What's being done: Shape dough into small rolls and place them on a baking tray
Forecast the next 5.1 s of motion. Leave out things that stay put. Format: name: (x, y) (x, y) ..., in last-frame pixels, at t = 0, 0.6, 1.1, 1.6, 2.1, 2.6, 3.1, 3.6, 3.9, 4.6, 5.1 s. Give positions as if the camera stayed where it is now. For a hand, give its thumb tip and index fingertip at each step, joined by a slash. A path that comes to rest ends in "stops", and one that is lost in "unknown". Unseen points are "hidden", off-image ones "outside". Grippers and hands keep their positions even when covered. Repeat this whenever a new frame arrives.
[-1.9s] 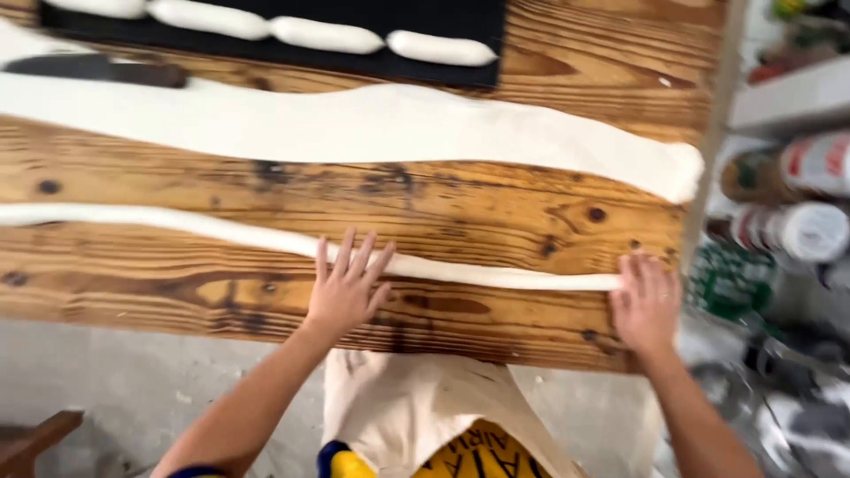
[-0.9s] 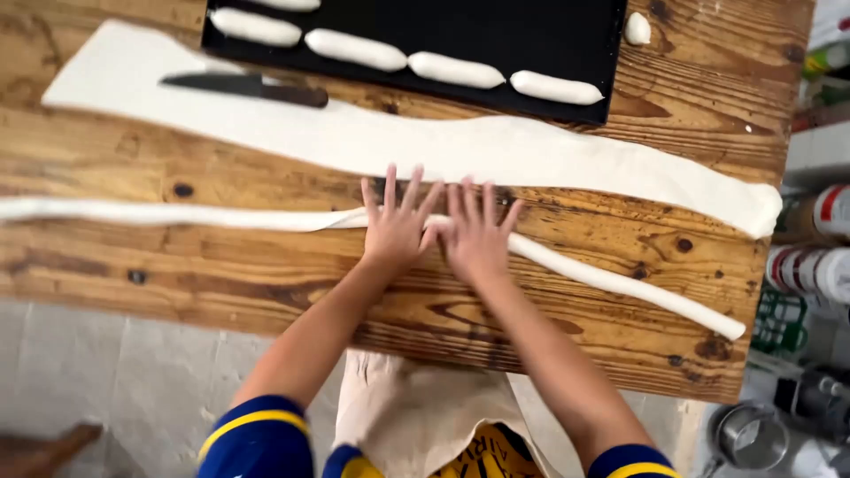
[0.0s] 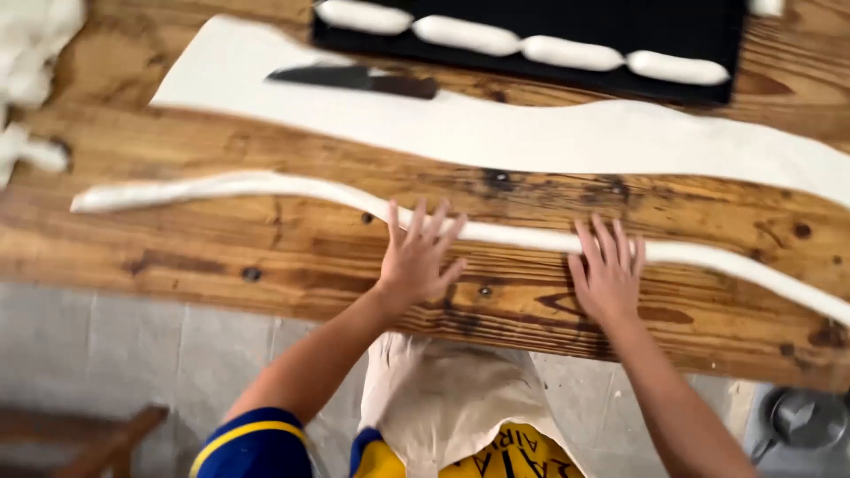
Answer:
long dough rope: (485, 232) (478, 200) (419, 228) (351, 233) (338, 233) (311, 209) (278, 217) (250, 216) (262, 219) (255, 222) (242, 205)
left hand: (464, 265)/(465, 216) (409, 192)/(376, 142) (303, 197)/(296, 147) (231, 259)/(231, 215) (181, 256)/(174, 212) (119, 157)/(90, 115) (73, 171)/(96, 138) (26, 158)/(63, 126) (59, 209)/(87, 175) (43, 173)/(60, 135) (12, 94)/(27, 58)
right hand: (571, 255)/(576, 221) (595, 210)/(602, 177) (393, 242)/(393, 203) (270, 258)/(268, 223) (284, 267)/(286, 234) (305, 195)/(303, 160) (299, 223)/(303, 191) (287, 217)/(296, 182) (279, 221)/(291, 182) (272, 218)/(283, 185) (262, 212)/(284, 181)

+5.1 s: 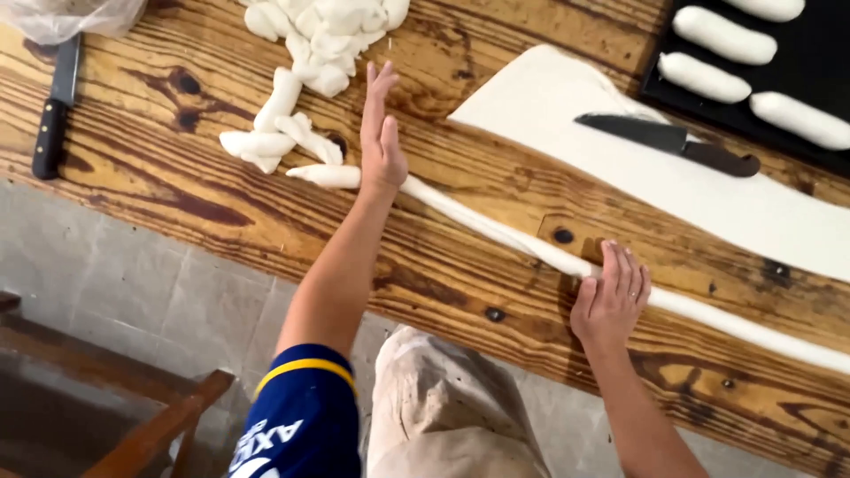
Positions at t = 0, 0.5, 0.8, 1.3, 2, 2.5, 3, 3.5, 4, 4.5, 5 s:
long dough rope: (611, 279) (630, 295) (629, 291) (693, 315) (752, 335) (736, 327) (770, 346) (731, 331) (728, 335) (701, 322) (716, 319)
left hand: (390, 116)/(402, 79) (407, 194)/(416, 149) (391, 124)/(403, 87) (413, 146)/(441, 130) (438, 250)/(437, 209) (429, 223)/(424, 186) (536, 235)/(566, 196) (574, 199)/(594, 176) (551, 268)/(559, 237) (570, 196)/(590, 169) (553, 253)/(573, 210)
right hand: (592, 279)/(603, 245) (588, 279)/(602, 246) (589, 282)/(602, 245) (586, 279)/(607, 248) (546, 280)/(564, 259) (582, 277)/(603, 251) (668, 260)/(644, 237) (655, 220)/(623, 203) (616, 298)/(595, 273) (649, 222)/(634, 194) (623, 264)/(604, 234)

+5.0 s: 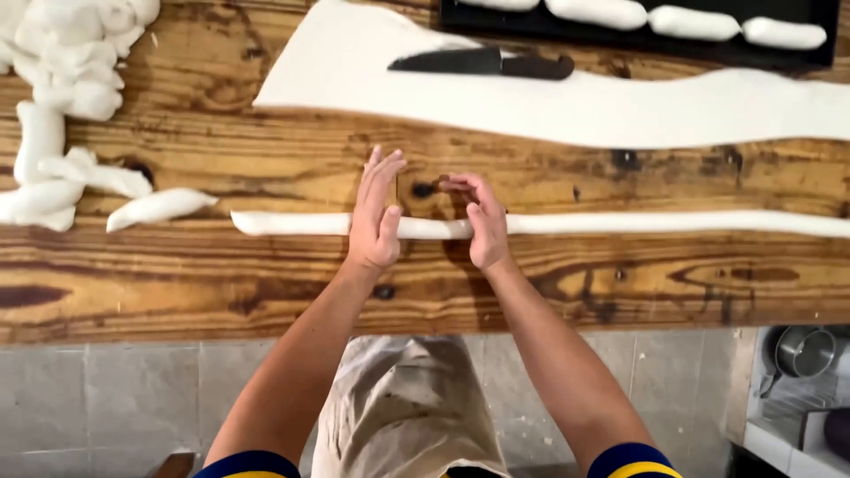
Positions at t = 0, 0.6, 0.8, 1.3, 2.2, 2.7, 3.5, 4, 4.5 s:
long dough rope: (564, 223) (561, 210) (558, 219) (557, 209) (588, 224) (646, 217) (643, 224) (640, 223) (708, 220)
left hand: (394, 213)/(407, 163) (395, 194)/(403, 150) (402, 217)/(404, 168) (375, 177)/(371, 137) (390, 205)/(397, 171) (434, 213)/(422, 164) (427, 219)/(421, 168) (398, 211)/(384, 166) (401, 211)/(392, 164)
right hand: (474, 200)/(452, 178) (487, 188)/(464, 158) (479, 208)/(460, 176) (479, 167)/(469, 148) (482, 193)/(461, 170) (477, 153)/(467, 128) (458, 157)/(469, 121) (485, 143)/(480, 119) (411, 223)/(439, 170)

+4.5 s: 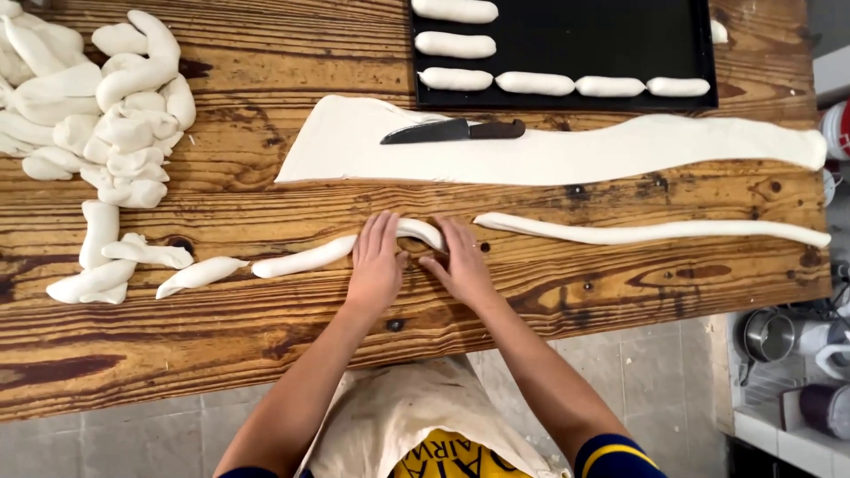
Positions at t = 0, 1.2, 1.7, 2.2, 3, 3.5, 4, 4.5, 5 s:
long dough rope: (651, 232) (651, 232) (651, 232) (664, 237) (658, 235) (659, 240) (669, 237) (666, 235) (671, 240)
small dough roll: (414, 230) (407, 293) (381, 272) stops
left hand: (407, 254)/(396, 216) (415, 326)/(407, 281) (486, 269)/(480, 239) (527, 274)/(519, 245) (516, 257)/(513, 237) (625, 205)/(633, 187) (617, 240)/(615, 224) (626, 206)/(616, 180) (640, 267)/(627, 240)
right hand: (417, 262)/(435, 218) (456, 308)/(463, 276) (615, 275)/(626, 250) (626, 263)/(631, 238) (651, 248)/(651, 226) (678, 194)/(655, 182) (669, 232)/(638, 220) (657, 199)/(628, 189) (669, 243)/(636, 235)

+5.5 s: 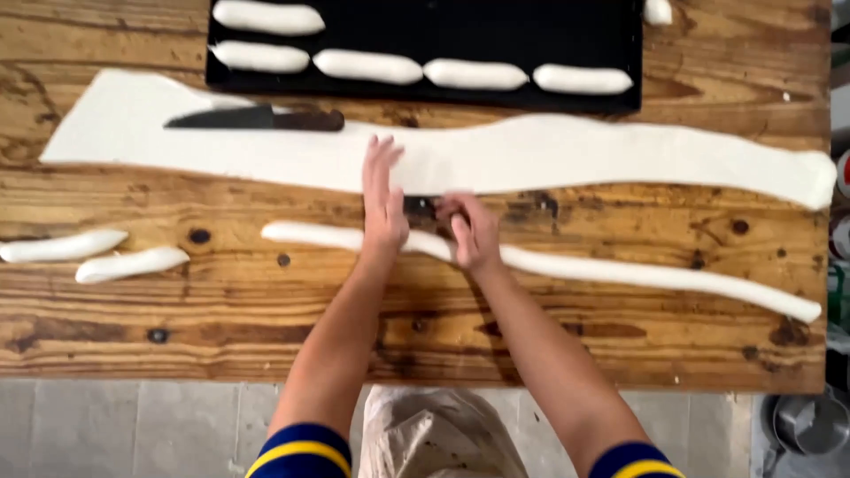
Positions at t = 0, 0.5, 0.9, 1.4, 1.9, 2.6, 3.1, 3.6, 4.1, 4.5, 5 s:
long dough rope: (545, 264) (543, 274) (542, 264) (539, 281) (533, 279) (524, 250) (546, 254) (544, 267) (649, 276) stops
small dough roll: hidden hidden hidden hidden hidden hidden hidden hidden (413, 291) (406, 297) (424, 260)
left hand: (395, 190)/(403, 151) (404, 283)/(418, 244) (398, 211)/(404, 169) (387, 283)/(405, 239) (394, 263)/(415, 236) (408, 212)/(409, 184) (399, 293)/(389, 253) (386, 324)/(371, 278) (379, 335)/(365, 290) (365, 330)/(371, 287) (406, 231)/(405, 194)
right hand: (457, 219)/(439, 201) (479, 277)/(456, 255) (457, 206)/(445, 182) (473, 289)/(460, 255) (461, 281)/(450, 251) (464, 214)/(456, 188) (449, 213)/(439, 190) (443, 274)/(438, 245) (452, 305)/(448, 275) (443, 320)/(449, 285) (444, 291)/(447, 259)

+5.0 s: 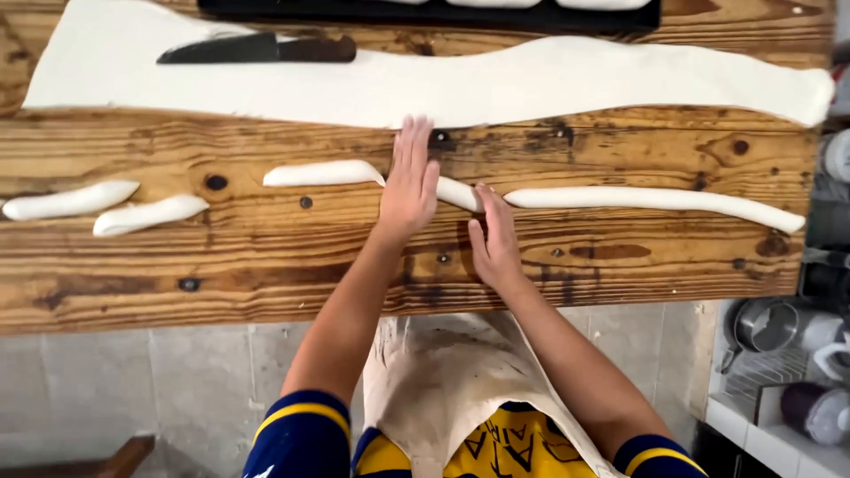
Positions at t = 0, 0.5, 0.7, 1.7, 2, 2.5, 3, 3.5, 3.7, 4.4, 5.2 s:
long dough rope: (657, 198) (657, 198) (657, 198) (650, 197) (645, 198) (640, 240) (645, 188) (641, 227) (643, 212) (635, 226) (634, 219)
small dough roll: (452, 193) (445, 206) (442, 207) (454, 199) stops
left hand: (434, 164)/(431, 125) (444, 224)/(431, 181) (383, 206)/(382, 186) (649, 138)/(655, 108) (660, 137)/(643, 105) (661, 245)/(646, 206) (673, 138)/(679, 101) (656, 236)/(649, 193) (666, 185)/(659, 136) (650, 230)/(649, 187) (652, 203)/(655, 168)
right hand: (472, 221)/(475, 190) (459, 224)/(461, 190) (469, 230)/(473, 197) (725, 138)/(695, 130) (716, 143)/(691, 127) (716, 247)/(690, 216) (724, 141)/(704, 115) (711, 225)/(692, 193) (705, 189)/(691, 154) (705, 223)/(688, 193) (702, 205)/(681, 176)

